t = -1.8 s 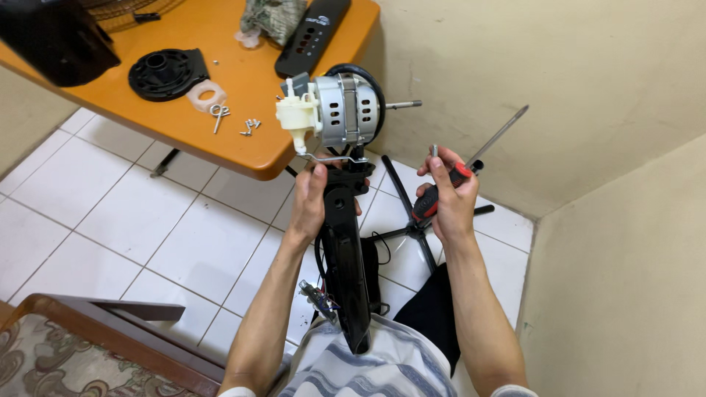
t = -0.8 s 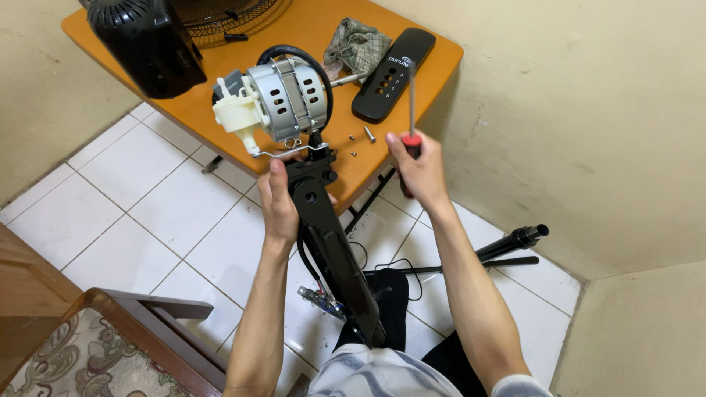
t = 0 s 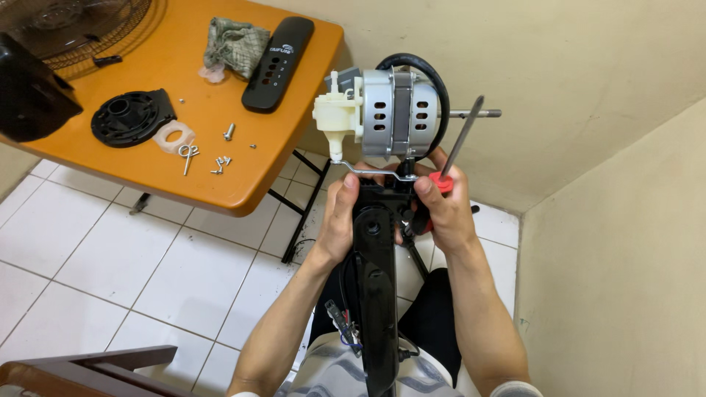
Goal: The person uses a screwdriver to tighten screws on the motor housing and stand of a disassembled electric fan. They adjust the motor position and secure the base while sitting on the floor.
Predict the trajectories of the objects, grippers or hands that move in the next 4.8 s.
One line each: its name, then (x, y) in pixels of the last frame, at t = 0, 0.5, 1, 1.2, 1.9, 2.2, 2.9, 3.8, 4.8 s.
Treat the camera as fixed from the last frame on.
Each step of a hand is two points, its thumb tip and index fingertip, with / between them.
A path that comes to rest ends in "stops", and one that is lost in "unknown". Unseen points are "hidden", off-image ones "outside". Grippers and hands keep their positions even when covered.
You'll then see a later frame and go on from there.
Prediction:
silver fan motor with white gearbox: (392, 114) (433, 133) (468, 134) (468, 133) (484, 152) (467, 153) (438, 156) stops
black plastic fan neck column: (376, 292) (396, 308) (410, 301) (413, 305) (419, 312) (414, 315) (403, 317) stops
red and black screwdriver: (441, 182) (470, 198) (496, 202) (504, 206) (510, 224) (505, 226) (477, 223) stops
left hand: (344, 177)/(389, 189) (381, 188)/(409, 179) (402, 223)/(430, 201) (407, 226)/(443, 216) (417, 243)/(450, 242) (402, 225)/(449, 253) (386, 223)/(436, 251) (412, 211)/(423, 204) (398, 226)/(400, 199)
right hand: (420, 183)/(410, 149) (423, 214)/(435, 163) (451, 205)/(465, 159) (454, 205)/(473, 163) (462, 220)/(480, 178) (457, 225)/(476, 181) (435, 225)/(447, 181) (435, 227)/(442, 181) (433, 225)/(441, 184)

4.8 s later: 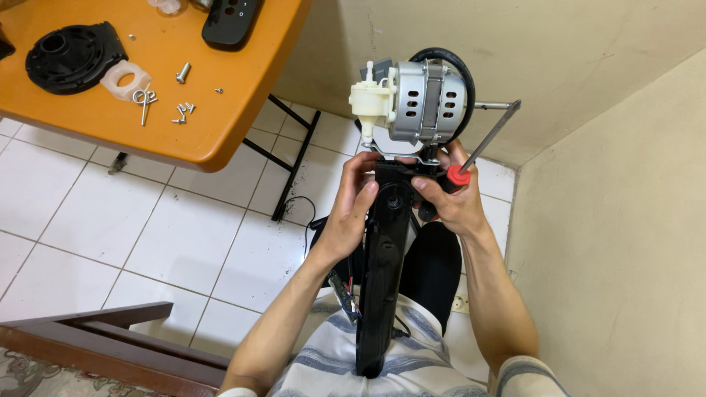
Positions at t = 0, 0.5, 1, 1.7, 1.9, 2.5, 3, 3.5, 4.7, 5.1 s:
silver fan motor with white gearbox: (422, 101) (411, 103) (405, 105) (403, 99) (398, 99) (384, 106) (385, 98) (393, 100) (463, 30) outside
black plastic fan neck column: (381, 276) (380, 277) (375, 280) (373, 281) (372, 281) (373, 281) (373, 280) (371, 276) (404, 223) (438, 220)
red and black screwdriver: (459, 174) (452, 175) (446, 176) (413, 233) (413, 233) (415, 232) (417, 229) (413, 222) (450, 202) (495, 212)
left hand: (375, 180)/(378, 150) (368, 149)/(392, 153) (396, 157)/(409, 135) (395, 161)/(416, 137) (390, 160)/(415, 139) (381, 162)/(413, 146) (381, 157)/(409, 140) (384, 157)/(409, 137) (471, 90)/(444, 41) (505, 43)/(502, 28)
right hand: (414, 178)/(425, 131) (406, 182)/(418, 134) (401, 183)/(409, 140) (381, 249)/(389, 213) (379, 246)/(386, 220) (381, 241)/(386, 213) (384, 237)/(389, 212) (383, 230)/(385, 206) (420, 206)/(429, 162) (465, 206)/(477, 166)

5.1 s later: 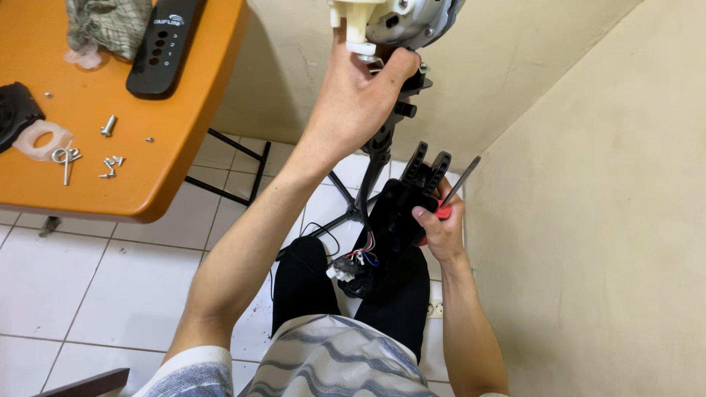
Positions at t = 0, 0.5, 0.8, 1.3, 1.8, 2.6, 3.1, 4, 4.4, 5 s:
silver fan motor with white gearbox: (403, 15) (436, 46) (436, 48) (440, 51) (453, 60) (446, 92) (426, 94) (396, 136) (402, 144) (398, 147)
black plastic fan neck column: (392, 226) (392, 221) (403, 219) (415, 218) (408, 225) (404, 230) (384, 267) (378, 299) (370, 303) (369, 304)
red and black screwdriver: (442, 211) (445, 203) (452, 210) (456, 226) (449, 221) (441, 229) (424, 232) (409, 249) (400, 252) (401, 249)
left hand: (411, 56)/(407, 41) (443, 105)/(443, 90) (446, 110)/(452, 100) (452, 126)/(454, 99) (461, 146)/(463, 123) (433, 158)/(432, 135) (416, 142)/(426, 133) (384, 173)/(396, 157) (385, 182)/(403, 174) (382, 184)/(406, 189)
right hand: (413, 209)/(420, 169) (410, 211)/(420, 164) (422, 220)/(425, 178) (418, 234)/(435, 181) (407, 231)/(421, 190) (390, 240)/(417, 194) (374, 240)/(398, 201) (369, 257)/(388, 231) (363, 253)/(375, 239) (372, 244)/(377, 237)

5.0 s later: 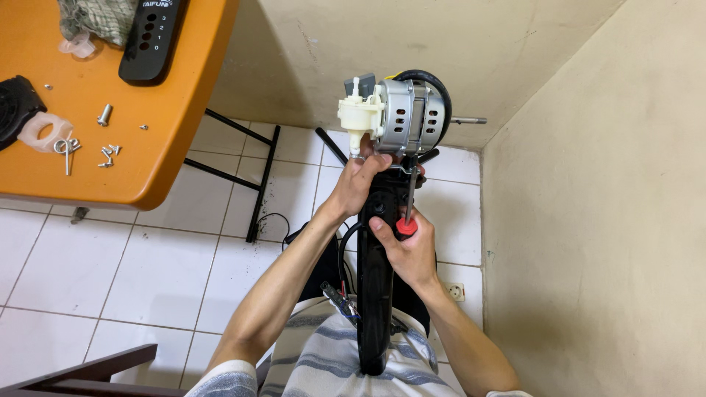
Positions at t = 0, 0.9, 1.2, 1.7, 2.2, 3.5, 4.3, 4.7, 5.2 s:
silver fan motor with white gearbox: (403, 117) (400, 116) (393, 113) (398, 108) (411, 112) (402, 120) (403, 119) (358, 118) (248, 130)
black plastic fan neck column: (374, 282) (372, 282) (369, 281) (365, 287) (367, 280) (368, 285) (367, 285) (352, 286) (310, 286)
red and black screwdriver: (407, 226) (428, 227) (361, 285) (353, 288) (343, 292) (439, 208) (439, 209) (433, 191) (129, 64)
left hand: (386, 158)/(412, 162) (389, 154)/(394, 151) (386, 151)/(384, 154) (388, 147)/(384, 159) (395, 149)/(403, 144) (376, 164)/(380, 175) (378, 166)/(391, 169) (344, 166)/(361, 148) (250, 168)/(261, 164)
right hand: (376, 221)/(383, 213) (398, 215)/(407, 208) (370, 277)/(349, 247) (361, 275)/(362, 262) (358, 283)/(357, 270) (400, 195)/(414, 187) (400, 196)/(415, 187) (408, 178)/(412, 171) (120, 85)/(112, 74)

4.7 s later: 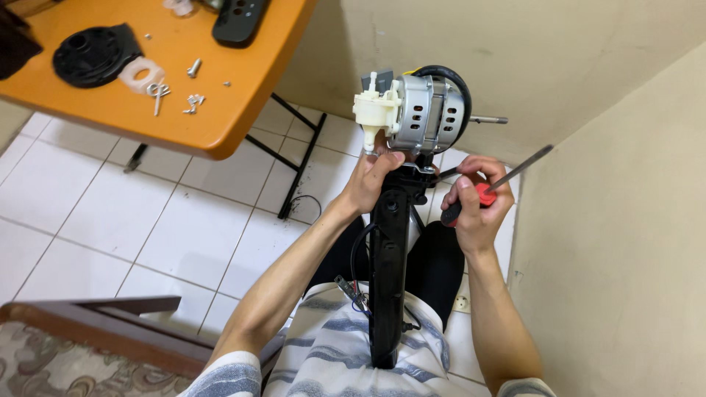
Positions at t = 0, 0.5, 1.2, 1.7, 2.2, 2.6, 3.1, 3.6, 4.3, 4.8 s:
silver fan motor with white gearbox: (419, 114) (308, 113) (306, 124) (319, 112) (386, 111) (400, 109) (406, 118) (406, 113) (408, 99) (400, 95)
black plastic fan neck column: (387, 276) (340, 273) (335, 257) (340, 264) (359, 270) (364, 271) (369, 277) (367, 274) (365, 268) (365, 265)
red and black screwdriver: (485, 193) (228, 31) (184, 91) (319, 65) (416, 229) (402, 246) (403, 236) (398, 245) (414, 233) (416, 237)
large silver bolt: (194, 67) (194, 67) (230, 72) (263, 77) (375, 204) (378, 207) (382, 207) (380, 207) (386, 203) (385, 232)
left hand: (399, 158)/(415, 144) (303, 150)/(312, 148) (309, 148)/(316, 149) (320, 144)/(328, 131) (367, 155)/(374, 126) (380, 155)/(392, 133) (385, 157)/(395, 148) (389, 156)/(392, 159) (392, 146)/(394, 143) (381, 145)/(385, 147)
right hand: (463, 177)/(466, 171) (216, 49)/(211, 38) (196, 88)/(183, 86) (277, 81)/(276, 64) (380, 206)/(393, 204) (380, 215)/(387, 215) (382, 210)/(394, 212) (378, 214)/(388, 216) (391, 212)/(398, 204) (400, 227)/(395, 223)

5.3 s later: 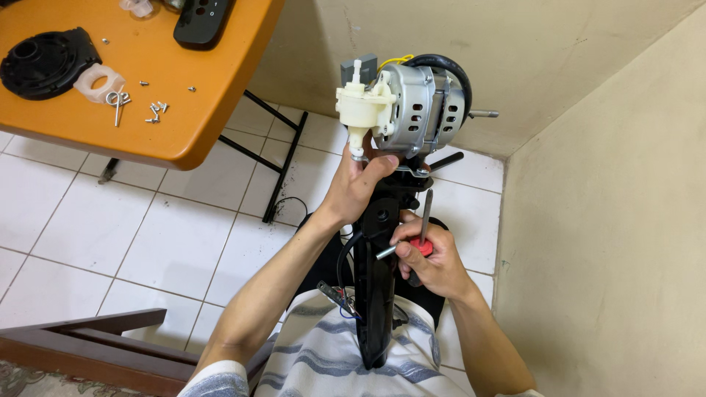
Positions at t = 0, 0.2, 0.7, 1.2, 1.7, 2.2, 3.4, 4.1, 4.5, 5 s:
silver fan motor with white gearbox: (411, 108) (414, 108) (387, 93) (378, 87) (370, 24) (397, 52) (423, 114) (434, 108) (422, 97) (409, 106)
black plastic fan neck column: (374, 281) (374, 281) (377, 268) (380, 264) (396, 267) (423, 278) (421, 283) (396, 274) (384, 272) (379, 271)
red and black screwdriver: (421, 247) (420, 246) (436, 231) (406, 241) (425, 219) (442, 200) (383, 275) (433, 227) (422, 225) (414, 231)
large silver bolt: (386, 253) (385, 251) (429, 216) hidden hidden hidden hidden hidden hidden hidden
left hand: (391, 162)/(402, 134) (392, 160)/(404, 139) (377, 143)/(385, 123) (375, 138)/(384, 133) (356, 97)/(407, 84) (359, 108)/(421, 113) (390, 163)/(434, 162) (407, 162)/(431, 138) (404, 147)/(417, 120) (392, 149)/(404, 127)
right hand: (401, 249)/(396, 245) (401, 248)/(395, 243) (415, 219)/(424, 211) (367, 254)/(398, 217) (411, 258)/(416, 238) (438, 254)/(408, 223) (445, 245)/(385, 236) (412, 234)/(396, 241) (388, 239)/(387, 245) (405, 228)/(400, 239)

